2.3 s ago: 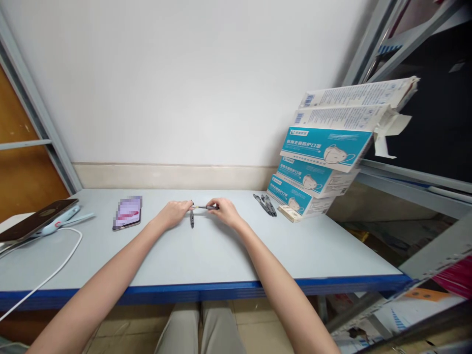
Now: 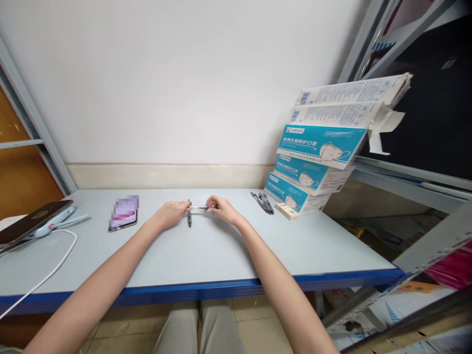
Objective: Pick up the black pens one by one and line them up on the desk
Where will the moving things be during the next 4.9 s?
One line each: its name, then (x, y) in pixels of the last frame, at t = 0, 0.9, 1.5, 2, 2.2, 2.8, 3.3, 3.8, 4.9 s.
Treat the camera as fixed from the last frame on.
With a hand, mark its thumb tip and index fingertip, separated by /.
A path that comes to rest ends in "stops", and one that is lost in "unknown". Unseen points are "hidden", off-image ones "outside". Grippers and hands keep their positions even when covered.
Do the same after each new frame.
black retractable pen: (203, 207) (204, 202) (204, 204) (203, 202) (202, 205) (203, 203) (204, 203) (231, 198) hidden
left hand: (190, 209)/(187, 211) (189, 206)/(185, 207) (190, 207)/(186, 208) (191, 201)/(193, 200) (193, 206)/(192, 208) (192, 202)/(193, 208) (192, 206)/(191, 205) (189, 205)/(184, 202) unknown
right hand: (209, 212)/(206, 206) (209, 207)/(209, 199) (207, 207)/(205, 201) (209, 203)/(205, 204) (210, 203)/(207, 208) (209, 201)/(208, 206) (204, 206)/(202, 205) (215, 190)/(222, 204) (177, 207)/(171, 200)

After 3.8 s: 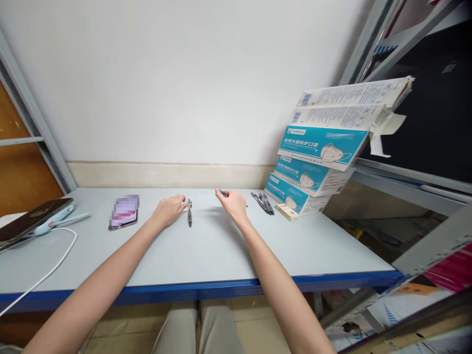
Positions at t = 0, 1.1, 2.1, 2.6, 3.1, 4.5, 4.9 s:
black retractable pen: (232, 199) hidden (186, 209) (190, 211) stops
black retractable pen: hidden hidden hidden hidden hidden (251, 197) (194, 202)
right hand: (215, 190)/(222, 204) (177, 207)/(171, 199) (190, 207)/(182, 200) (193, 203)/(187, 200) (190, 209)/(193, 214) (256, 196)/(256, 197) (196, 201)/(195, 205)

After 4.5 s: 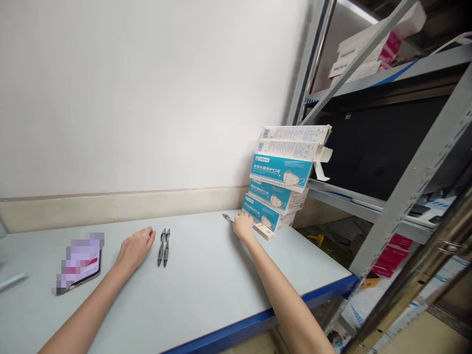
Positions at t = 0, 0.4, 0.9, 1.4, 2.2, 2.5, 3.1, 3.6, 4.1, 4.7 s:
black retractable pen: (231, 221) (173, 236) (180, 237) (178, 241) (180, 241) (179, 243) (181, 239) stops
left hand: (154, 233)/(152, 235) (161, 236)/(163, 234) (168, 240)/(162, 249) (169, 244)/(163, 249) (171, 247)/(164, 251) (172, 247)/(165, 253) (168, 244)/(162, 249) (171, 246)/(164, 250) (169, 245)/(162, 248) (171, 243)/(168, 243)
right hand: (235, 220)/(235, 220) (176, 234)/(174, 240) (180, 238)/(179, 240) (182, 238)/(179, 238) (182, 245)/(178, 237) (181, 248)/(176, 242) (187, 242)/(182, 240) (183, 241)/(182, 241) (184, 242)/(181, 238) (184, 239)/(179, 236)

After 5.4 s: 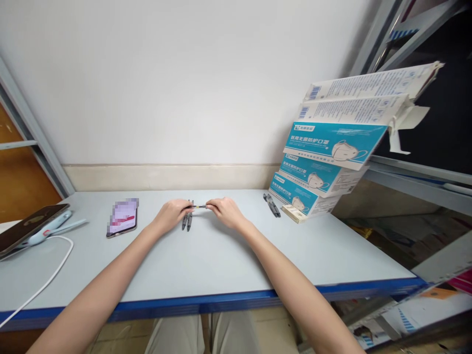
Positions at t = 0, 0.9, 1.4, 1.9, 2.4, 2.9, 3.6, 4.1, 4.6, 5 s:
black retractable pen: (204, 206) (210, 207) (224, 202) (230, 208) (225, 211) (200, 214) (196, 215) (196, 215) (191, 216) (191, 216)
left hand: (193, 208)/(193, 209) (192, 208)/(193, 204) (183, 203)/(182, 198) (184, 206)/(183, 206) (184, 207)/(183, 209) (183, 208)/(182, 212) (184, 209)/(182, 212) (195, 213)/(196, 207) (197, 216)/(195, 217) (195, 214)/(194, 219)
right hand: (208, 204)/(206, 208) (203, 210)/(195, 201) (220, 195)/(216, 182) (223, 196)/(219, 190) (221, 199)/(220, 192) (199, 207)/(202, 197) (212, 210)/(203, 198) unknown

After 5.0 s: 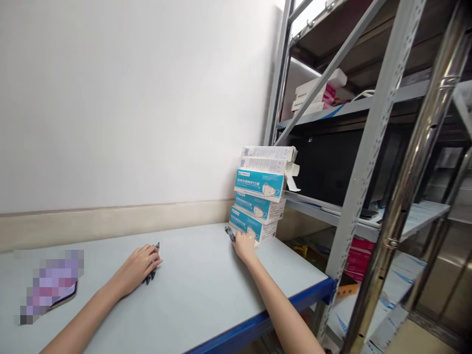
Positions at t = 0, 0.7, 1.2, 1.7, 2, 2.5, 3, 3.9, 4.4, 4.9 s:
black retractable pen: (232, 236) (172, 244) (165, 246) (166, 250) (166, 252) (167, 247) (168, 250) (171, 252) (170, 256) (172, 258)
left hand: (160, 258)/(158, 265) (151, 249)/(159, 237) (140, 249)/(149, 245) (149, 253)/(150, 259) (147, 254)/(151, 253) (151, 252)/(149, 258) (153, 255)/(152, 263) (155, 257)/(153, 264) (156, 257)/(155, 264) (159, 259)/(157, 266)
right hand: (236, 241)/(238, 236) (181, 242)/(177, 244) (170, 245)/(167, 253) (173, 250)/(170, 253) (173, 251)/(168, 257) (169, 251)/(167, 250) (173, 247)/(171, 244) (170, 261)/(167, 252) (173, 256)/(165, 260) (174, 262)/(167, 253)

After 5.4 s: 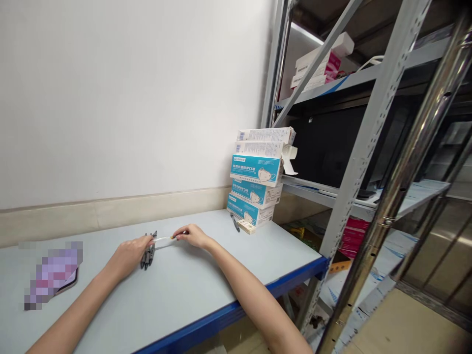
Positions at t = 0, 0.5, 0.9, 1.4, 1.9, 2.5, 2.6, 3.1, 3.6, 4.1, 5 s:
left hand: (152, 244)/(149, 249) (156, 246)/(154, 251) (155, 246)/(151, 251) (155, 244)/(153, 246) (155, 244)/(154, 245) (155, 241)/(156, 240) (155, 242)/(155, 238) (154, 241)/(154, 240) (153, 240)/(153, 237) (155, 238)/(156, 243) (157, 242)/(155, 248)

